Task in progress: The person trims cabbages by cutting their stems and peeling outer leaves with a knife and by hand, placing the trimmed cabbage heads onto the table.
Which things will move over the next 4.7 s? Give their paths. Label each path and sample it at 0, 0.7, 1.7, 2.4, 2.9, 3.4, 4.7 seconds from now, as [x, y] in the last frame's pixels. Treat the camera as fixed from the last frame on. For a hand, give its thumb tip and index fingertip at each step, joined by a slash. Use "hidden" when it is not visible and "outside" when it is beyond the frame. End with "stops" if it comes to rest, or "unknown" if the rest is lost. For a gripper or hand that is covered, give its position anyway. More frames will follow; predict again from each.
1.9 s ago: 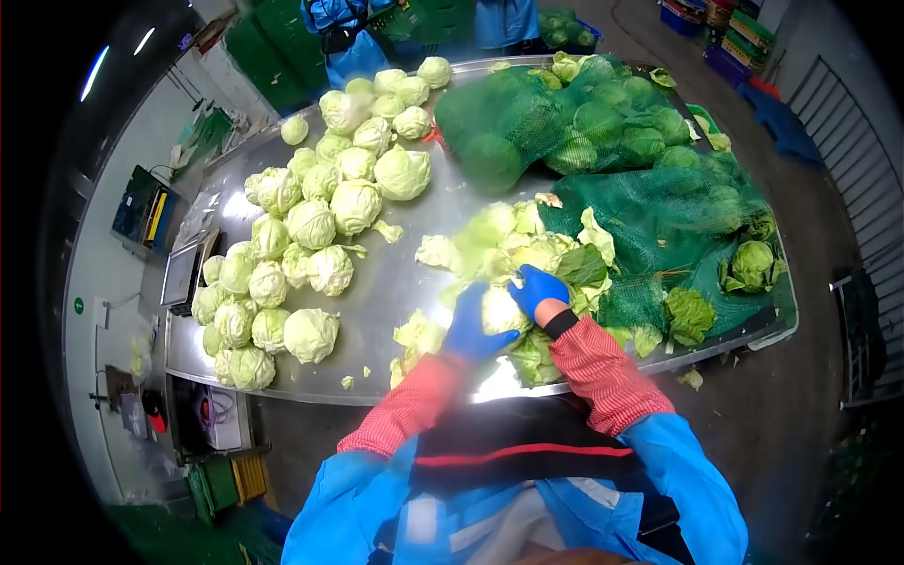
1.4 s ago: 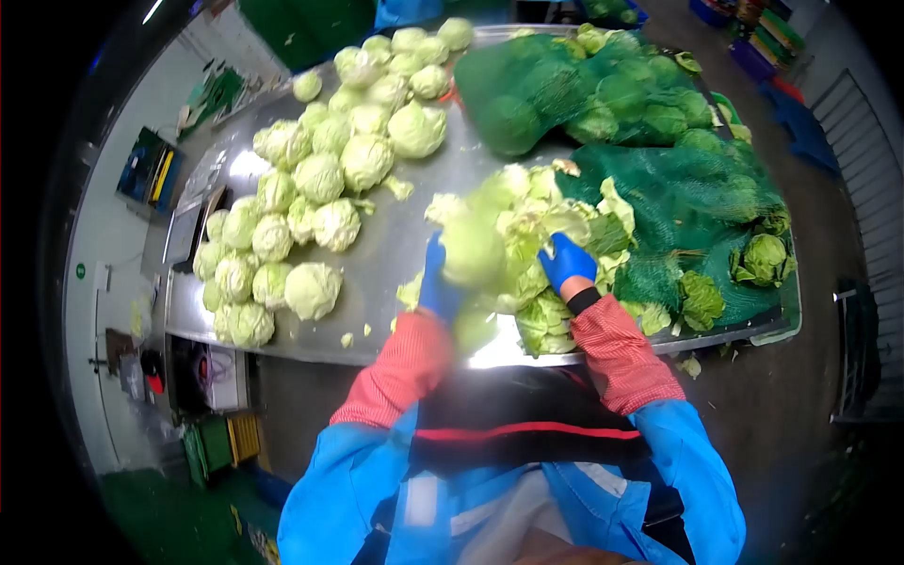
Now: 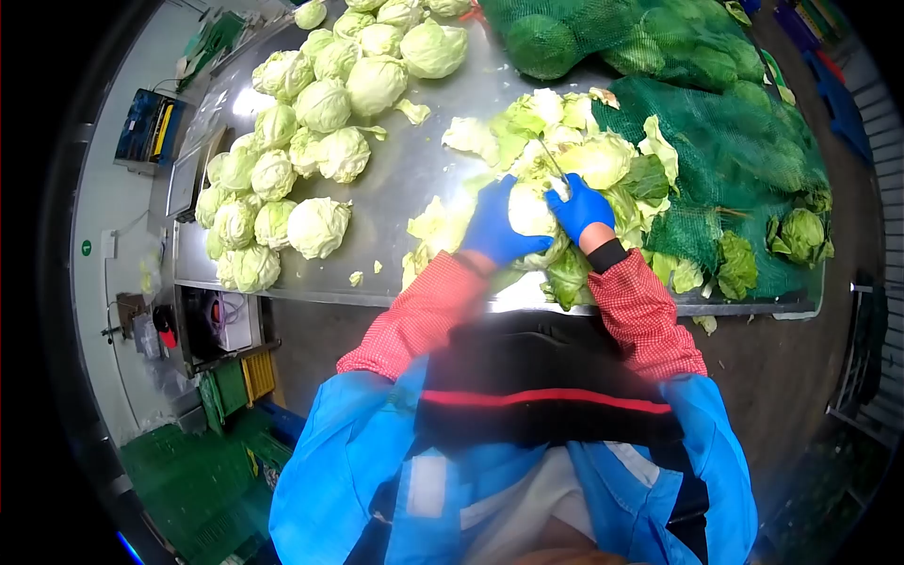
pale green cabbage: [531, 209] [498, 196] [528, 193] [533, 204] [506, 204] [499, 196] [504, 206]
knife: [555, 168] [535, 170] [544, 179] [548, 156] [570, 154] [497, 156] [540, 168]
left hand: [543, 238]/[507, 177] [505, 209]/[462, 165] [548, 220]/[503, 165] [548, 231]/[512, 169] [516, 222]/[483, 176] [480, 180]/[481, 155] [521, 228]/[477, 171]
right hand: [551, 195]/[565, 180] [541, 216]/[551, 182] [560, 204]/[566, 201] [545, 183]/[564, 174] [562, 187]/[574, 182] [518, 205]/[527, 157] [545, 188]/[540, 200]

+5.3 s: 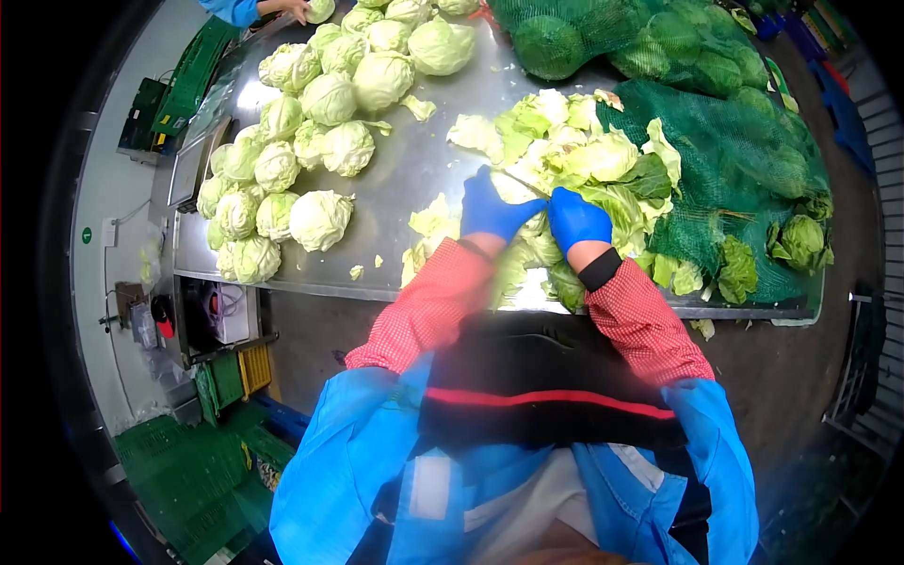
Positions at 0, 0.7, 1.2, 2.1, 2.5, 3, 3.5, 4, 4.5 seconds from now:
pale green cabbage: [514, 191] [503, 192] [533, 172] [528, 178] [533, 178] [543, 167] [537, 189] [533, 203] [492, 160]
knife: [531, 188] [568, 172] [567, 136] [547, 188] [548, 184] [568, 162] [566, 155] [565, 146] [563, 136]
left hand: [541, 208]/[486, 168] [499, 196]/[475, 162] [487, 194]/[487, 152] [549, 196]/[505, 158] [551, 196]/[515, 159] [556, 192]/[518, 156] [552, 216]/[518, 156] [541, 232]/[508, 173] [442, 157]/[497, 143]
right hand: [560, 208]/[561, 205] [574, 194]/[585, 190] [577, 148]/[543, 161] [568, 217]/[572, 217] [571, 214]/[574, 216] [578, 191]/[580, 193] [550, 169]/[562, 161] [561, 177]/[569, 166] [550, 179]/[573, 152]

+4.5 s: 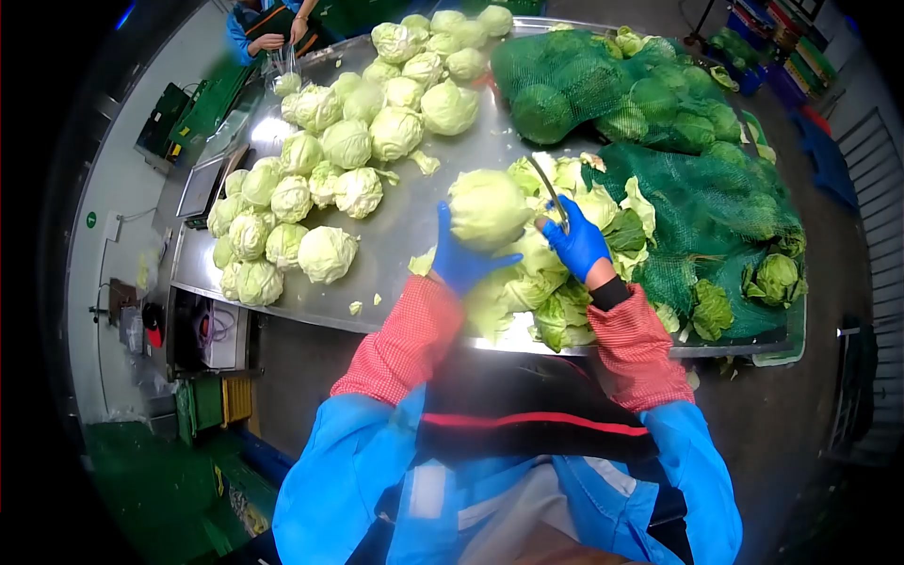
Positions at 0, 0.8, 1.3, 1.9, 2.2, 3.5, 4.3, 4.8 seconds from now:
pale green cabbage: [489, 209] [497, 219] [502, 234] [510, 238] [508, 243] [513, 250] [515, 251] [501, 230]
knife: [549, 191] [556, 228] [514, 207] [539, 208] [560, 210] [573, 209] [560, 197] [559, 209]
left hand: [448, 203]/[493, 196] [466, 205]/[501, 201] [478, 215]/[513, 217] [485, 211]/[507, 209] [473, 215]/[508, 221] [504, 237]/[504, 213] [488, 226]/[508, 218] [458, 212]/[511, 214]
right hand: [537, 227]/[557, 206] [528, 243]/[556, 203] [535, 235]/[535, 213] [537, 235]/[545, 216] [549, 227]/[557, 218] [554, 234]/[566, 232] [549, 229]/[552, 233] [546, 249]/[569, 208]

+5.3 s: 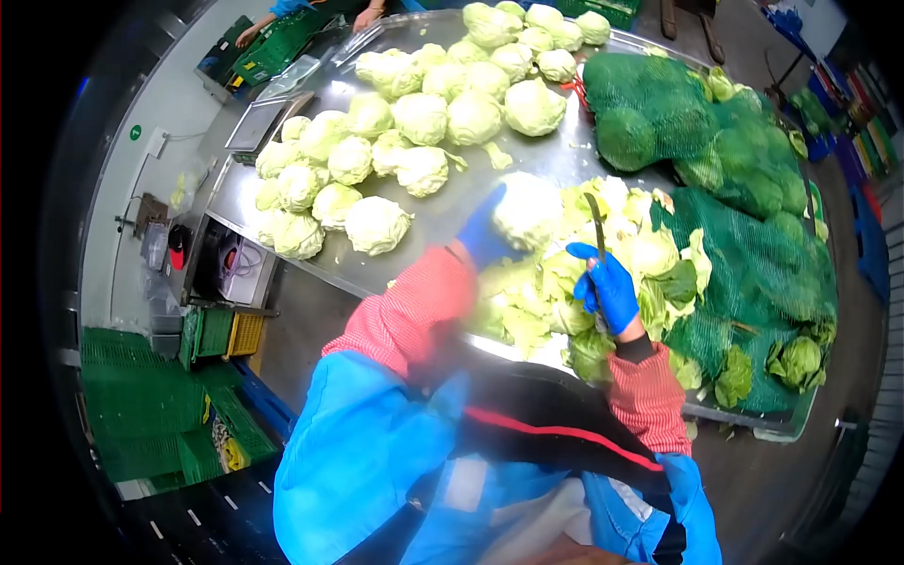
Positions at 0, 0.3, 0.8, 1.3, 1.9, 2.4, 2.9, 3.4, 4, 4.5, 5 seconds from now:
pale green cabbage: [527, 212] [415, 106] [395, 75] [391, 82] stops
leafy green cabbage: [798, 360] [798, 360] [798, 360] [798, 360] [794, 358] [767, 361] [742, 284] [581, 268] [567, 245] [593, 238] [531, 250]
knife: [597, 233] [602, 245] hidden hidden hidden hidden [777, 318] [632, 273] hidden hidden [561, 238]
left hand: [499, 181]/[533, 189] [388, 89]/[410, 92] [391, 60]/[369, 58] [546, 79]/[553, 62] [797, 334]/[785, 343] [793, 334]/[782, 345] [764, 248]/[768, 239] [577, 269]/[570, 214] [580, 251]/[564, 204] [607, 262]/[588, 202] [542, 235]/[522, 216]
right hand: [591, 259]/[578, 252] [593, 269]/[578, 271] [589, 272]/[580, 273] [681, 290]/[680, 270] [806, 364]/[811, 371] [792, 374]/[795, 375] [754, 338]/[779, 312] [622, 296]/[620, 276] [609, 273]/[612, 267] [612, 271]/[611, 272] [567, 274]/[574, 271]

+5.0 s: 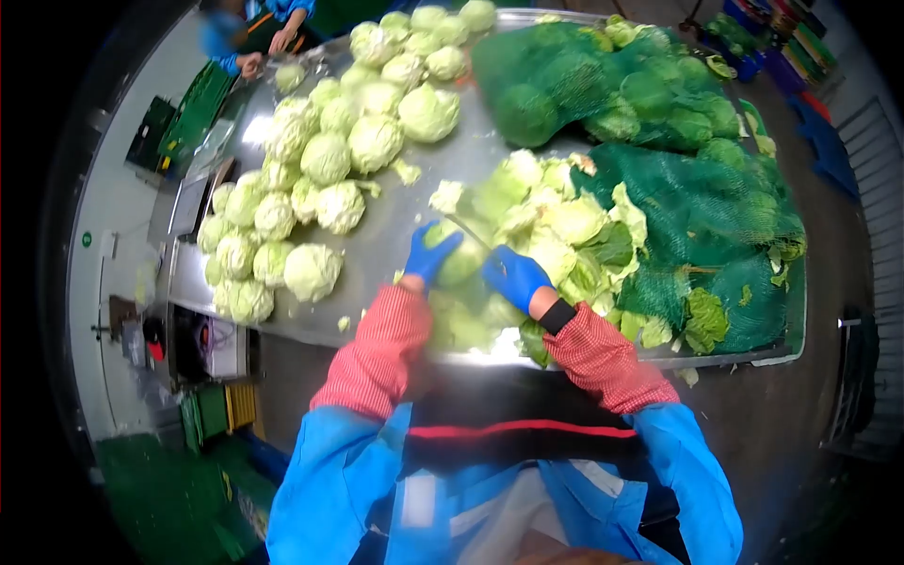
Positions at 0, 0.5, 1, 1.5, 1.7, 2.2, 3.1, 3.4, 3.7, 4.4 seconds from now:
leafy green cabbage: [455, 254] [519, 262] [533, 266] [549, 267] [529, 267] [543, 263] [521, 263] [545, 271] [552, 271] [569, 269]
knife: [473, 236] hidden hidden hidden [592, 197] [569, 236] [568, 236] [567, 236] [592, 269] hidden
left hand: [457, 238]/[436, 224] [517, 264]/[508, 215] [538, 277]/[529, 214] [550, 286]/[545, 218] [527, 269]/[513, 222] [534, 253]/[526, 220] [502, 264]/[486, 243] [539, 280]/[536, 224] [545, 278]/[547, 225] [566, 266]/[544, 221]
right hand: [488, 270]/[497, 264] [539, 252]/[556, 228] [547, 257]/[545, 223] [570, 227]/[573, 212] [587, 219]/[599, 206] [569, 260]/[579, 244] [564, 238]/[590, 215] [561, 271]/[578, 240] [583, 289]/[597, 259] [602, 268]/[606, 269]

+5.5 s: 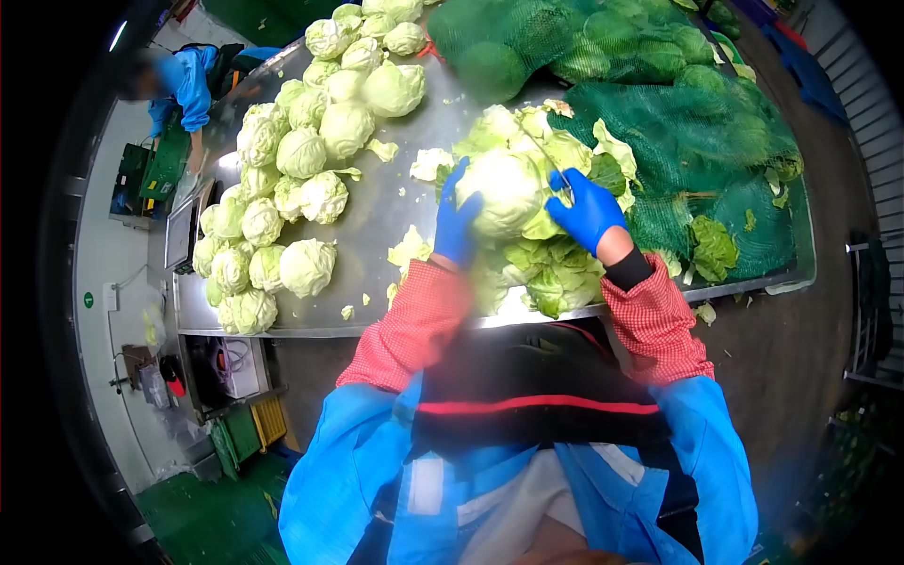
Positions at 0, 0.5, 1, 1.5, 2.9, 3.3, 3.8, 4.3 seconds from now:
leafy green cabbage: [500, 192] [521, 171] [512, 206] [532, 204] [528, 226] [517, 212] stops
knife: [551, 167] [581, 204] [564, 165] [548, 132] hidden [579, 216] [582, 219] [574, 157]
left hand: [477, 193]/[469, 160] [436, 181]/[457, 147] [509, 211]/[486, 167] [534, 216]/[516, 156] [530, 246]/[505, 191] [516, 215]/[492, 178] [515, 212]/[493, 178] [485, 189]/[524, 169]
right hand: [545, 199]/[555, 179] [565, 176]/[553, 161] [546, 190]/[551, 182] [560, 163]/[557, 147] [557, 190]/[579, 181] [570, 243]/[578, 227] [572, 220]/[582, 212] [562, 178]/[575, 168]

